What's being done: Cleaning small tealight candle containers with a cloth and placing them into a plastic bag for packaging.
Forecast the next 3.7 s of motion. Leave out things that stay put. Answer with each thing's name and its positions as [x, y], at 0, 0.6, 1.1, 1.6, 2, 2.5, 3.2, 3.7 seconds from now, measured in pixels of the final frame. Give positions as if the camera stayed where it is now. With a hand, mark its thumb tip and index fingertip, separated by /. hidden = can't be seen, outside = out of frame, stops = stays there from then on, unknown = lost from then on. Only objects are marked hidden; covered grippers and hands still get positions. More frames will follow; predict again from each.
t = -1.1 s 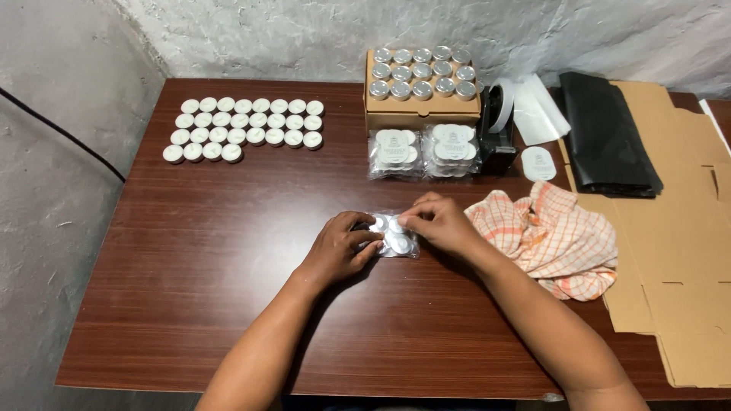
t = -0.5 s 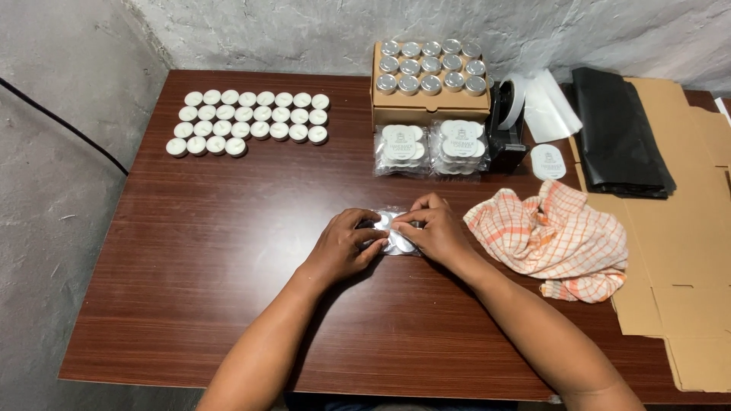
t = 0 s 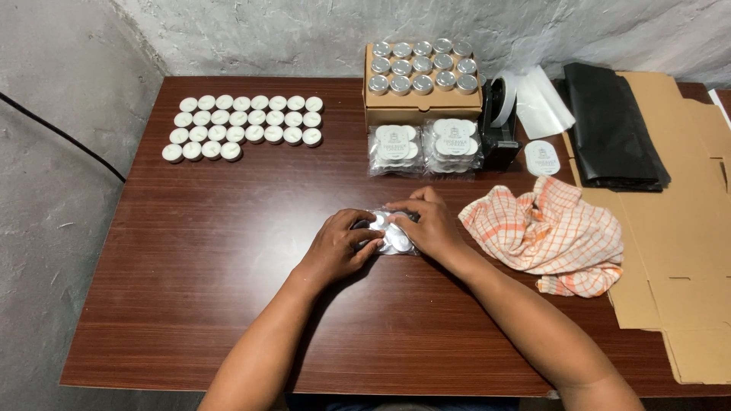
clear plastic bag of tealight candles with a label: [391, 233] [389, 233] [391, 233] [394, 227] [394, 226] [396, 226] [385, 168] [402, 140]
left hand: [381, 243]/[380, 238] [380, 262]/[382, 236] [377, 247]/[381, 232] [376, 231]/[378, 220] [374, 223]/[371, 211] [381, 230]/[375, 214] [369, 171]/[360, 159] [387, 137]/[385, 136]
right hand: [394, 221]/[391, 209] [398, 258]/[391, 228] [409, 247]/[398, 227] [415, 235]/[411, 225] [414, 231]/[409, 219] [417, 233]/[413, 221] [488, 231]/[488, 212] [489, 230]/[491, 212]

